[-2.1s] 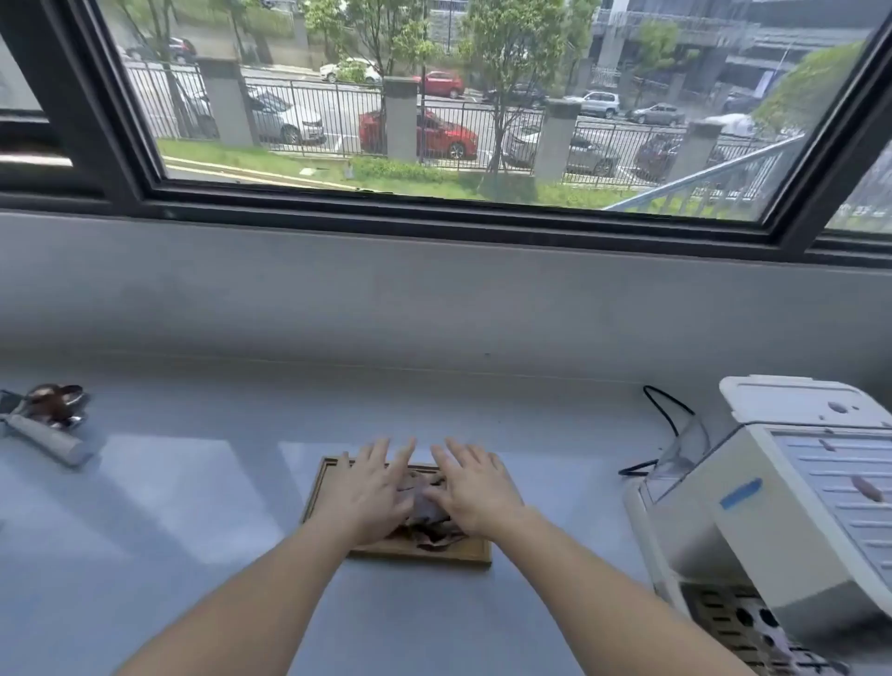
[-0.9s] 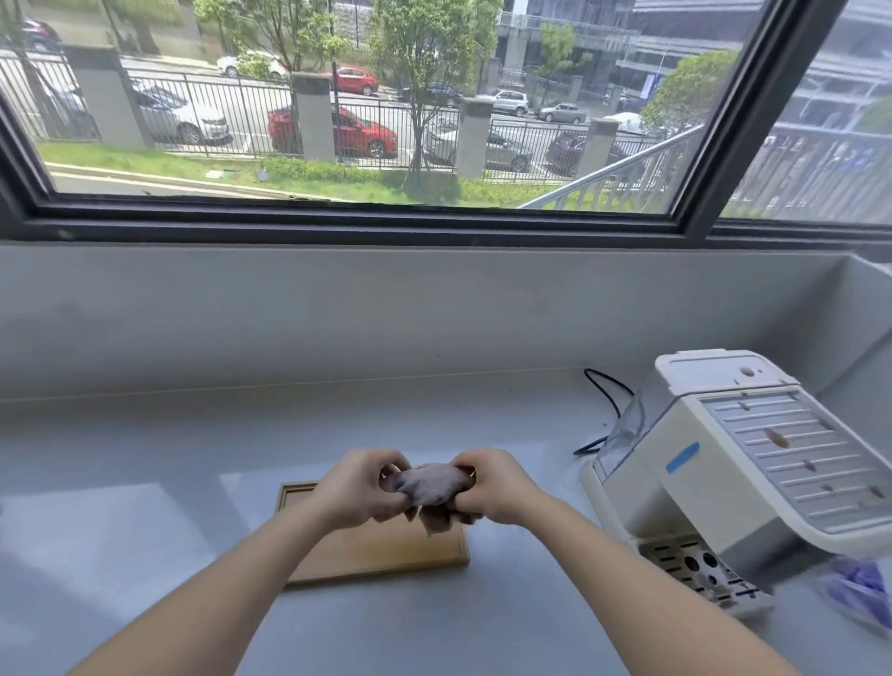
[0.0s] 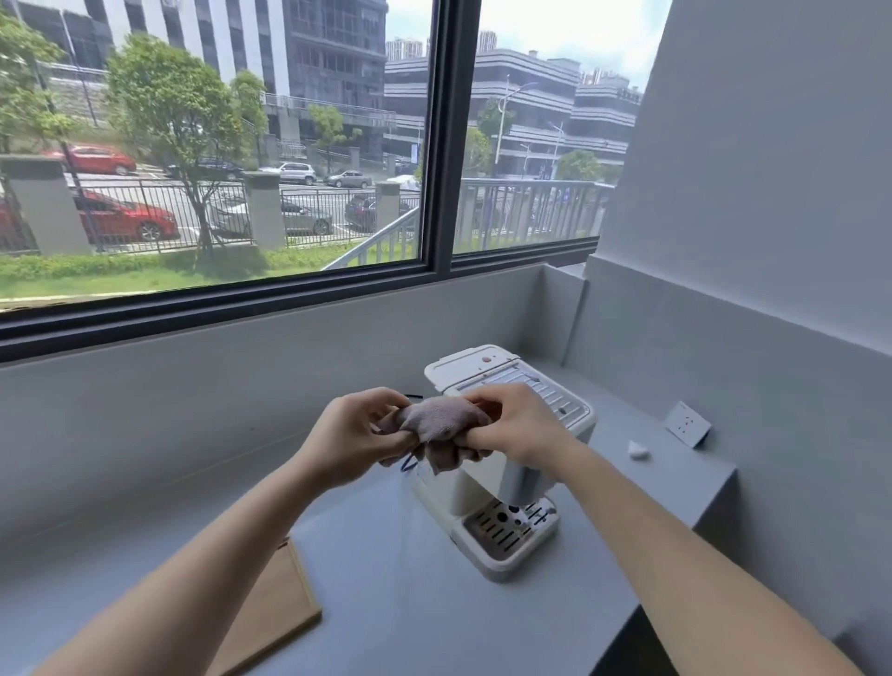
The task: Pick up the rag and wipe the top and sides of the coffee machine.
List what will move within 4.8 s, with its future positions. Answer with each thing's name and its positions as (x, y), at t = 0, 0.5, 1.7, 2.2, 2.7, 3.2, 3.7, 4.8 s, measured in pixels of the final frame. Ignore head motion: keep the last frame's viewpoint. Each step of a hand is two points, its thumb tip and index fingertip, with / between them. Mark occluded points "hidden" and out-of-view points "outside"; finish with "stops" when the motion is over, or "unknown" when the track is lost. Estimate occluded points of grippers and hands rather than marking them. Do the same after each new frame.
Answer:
gray-brown rag: (439, 424) (573, 390) (552, 401) (542, 397) (533, 379) (533, 383) (528, 387) (509, 381)
left hand: (408, 439)/(413, 421) (550, 410)/(548, 390) (530, 439)/(521, 430) stops
right hand: (468, 444)/(453, 419) (589, 406)/(573, 382) (556, 404)/(549, 396) (546, 402)/(541, 396) (543, 379)/(538, 376) (536, 391)/(528, 380) (538, 386)/(526, 383) (523, 377)/(505, 373)

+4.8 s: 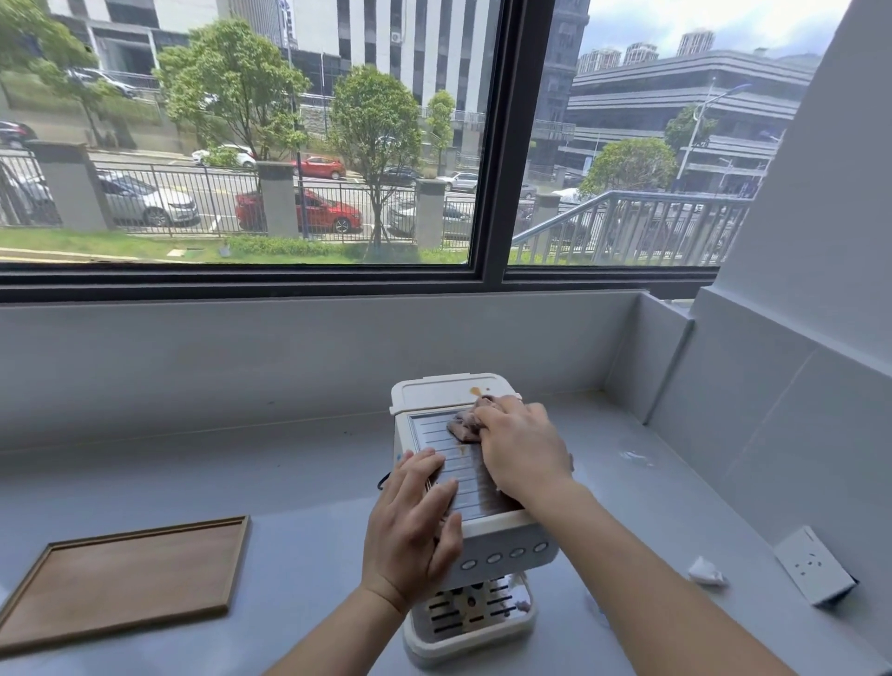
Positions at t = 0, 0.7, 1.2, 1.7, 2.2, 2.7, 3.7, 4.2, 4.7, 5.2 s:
gray-brown rag: (470, 424) (461, 445) (482, 454) (471, 457) (495, 414) (479, 445) (474, 402) (475, 382) (502, 378) (473, 389)
left hand: (449, 506)/(452, 490) (449, 510)/(450, 491) (451, 508)/(448, 490) (450, 510)/(437, 494) (446, 513)/(438, 500) (476, 472)/(470, 434) (462, 409)/(455, 387) (467, 385)/(464, 369) (489, 382)/(491, 361) (462, 398)/(470, 379)
right hand: (495, 423)/(481, 413) (473, 451)/(463, 430) (483, 471)/(478, 447) (486, 465)/(470, 447) (506, 421)/(501, 409) (499, 470)/(513, 451) (502, 470)/(503, 453) stops

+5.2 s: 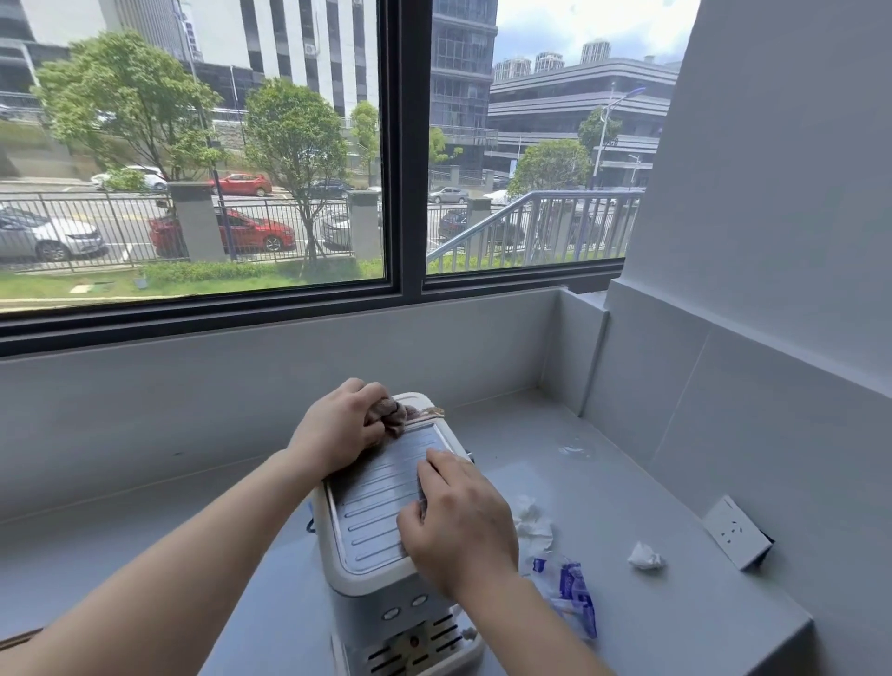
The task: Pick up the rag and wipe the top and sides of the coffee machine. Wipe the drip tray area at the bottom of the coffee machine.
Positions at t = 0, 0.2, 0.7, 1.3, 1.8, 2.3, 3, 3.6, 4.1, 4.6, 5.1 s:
gray-brown rag: (390, 414) (386, 461) (397, 410) (362, 521) (418, 534) (436, 475) (468, 506) (520, 578) (488, 622) (444, 671) (446, 666)
left hand: (379, 426)/(386, 404) (364, 475)/(385, 448) (385, 419)/(381, 406) (344, 540)/(364, 509) (404, 546)/(405, 462) (395, 525)/(382, 481) (396, 533)/(382, 508) (389, 585)/(368, 538) outside/(340, 671) outside/(334, 666) outside/(335, 663)
right hand: (417, 501)/(420, 475) (414, 502)/(417, 475) (419, 504)/(423, 492) (433, 496)/(426, 459) (415, 509)/(409, 472) (464, 478)/(441, 435) (470, 519)/(473, 500) (516, 578)/(521, 565) (489, 633)/(480, 619) outside/(446, 673) (460, 671)/(455, 661)

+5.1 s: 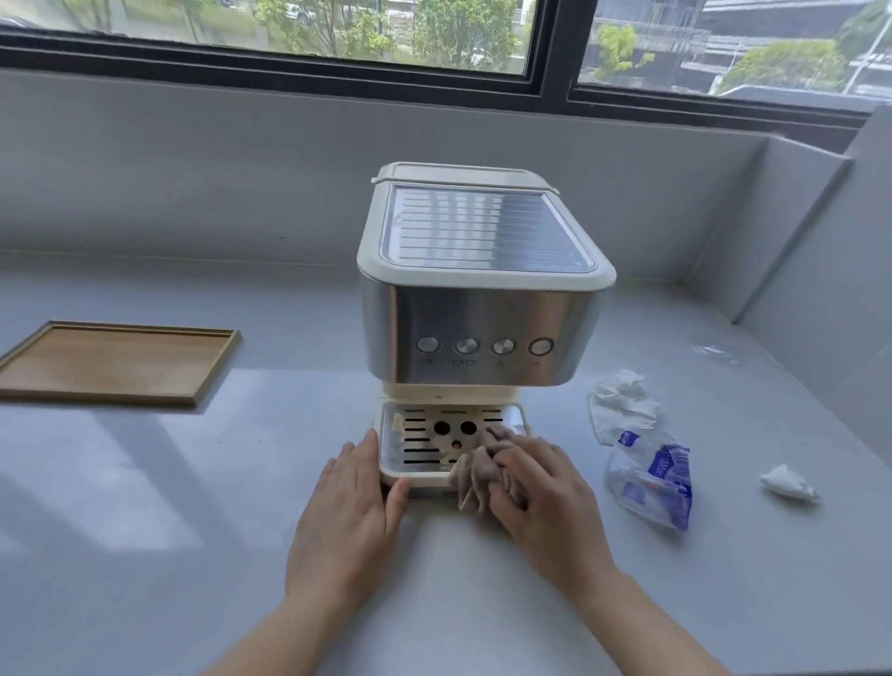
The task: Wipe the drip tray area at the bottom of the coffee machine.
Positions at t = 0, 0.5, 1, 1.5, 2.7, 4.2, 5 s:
gray-brown rag: (484, 473) (488, 443) (471, 404) (446, 450) (464, 439) (411, 449) (419, 429)
right hand: (499, 484)/(495, 472) (506, 462)/(502, 454) (487, 408)/(485, 421) (469, 461)/(443, 442) (475, 454)/(463, 430) (429, 447)/(422, 456) (436, 417)/(422, 420)

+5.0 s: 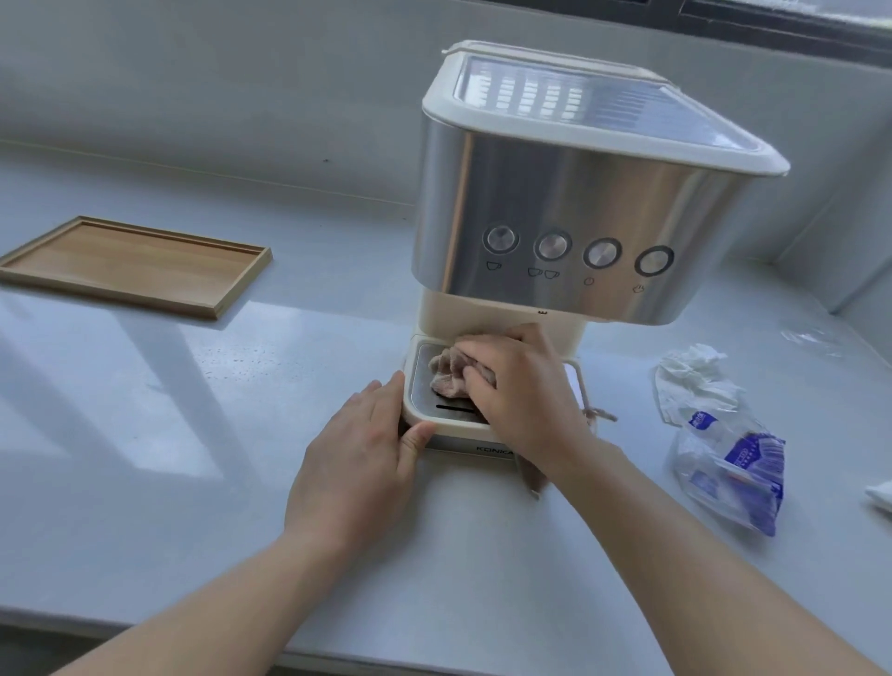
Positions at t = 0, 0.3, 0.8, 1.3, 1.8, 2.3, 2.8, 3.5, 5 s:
gray-brown rag: (457, 372) (512, 376) (514, 356) (545, 364) (507, 374) (520, 398) (512, 381) (587, 428) (437, 489)
left hand: (425, 418)/(403, 368) (426, 416)/(407, 370) (425, 417)/(419, 393) (426, 420)/(419, 416) (425, 417)/(418, 397) (425, 417)/(414, 395) (427, 417)/(418, 388) stops
right hand: (479, 360)/(461, 362) (535, 375)/(520, 381) (531, 358)/(514, 343) (552, 352)/(538, 341) (524, 374)/(516, 384) (524, 453)/(511, 373) (522, 394)/(505, 367) (599, 449)/(585, 425) (426, 518)/(430, 468)

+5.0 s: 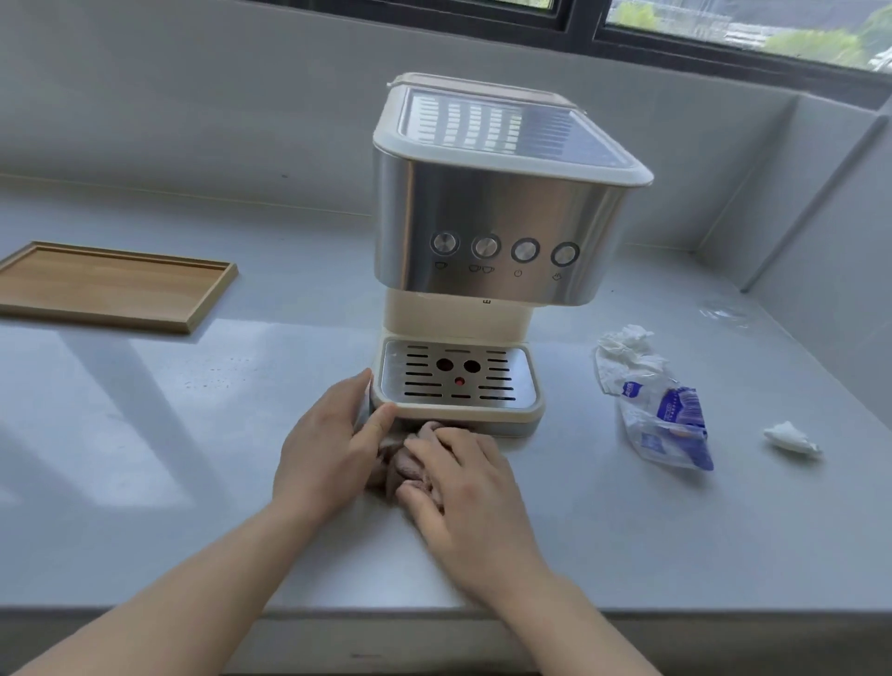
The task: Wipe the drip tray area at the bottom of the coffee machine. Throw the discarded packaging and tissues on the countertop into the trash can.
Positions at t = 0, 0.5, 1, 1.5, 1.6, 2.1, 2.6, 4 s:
gray-brown rag: (410, 464) (450, 489) (300, 488) outside outside outside outside outside
left hand: (390, 399)/(386, 376) (436, 533)/(446, 452) (285, 525)/(293, 510) outside outside (12, 442)/(13, 437) (14, 475)/(37, 431) (588, 521)/(551, 424)
right hand: (402, 489)/(402, 448) (454, 537)/(453, 446) (344, 529)/(349, 492) (21, 428)/(80, 404) outside/(49, 394) (77, 443)/(95, 418) (103, 470)/(110, 404) (684, 521)/(677, 411)

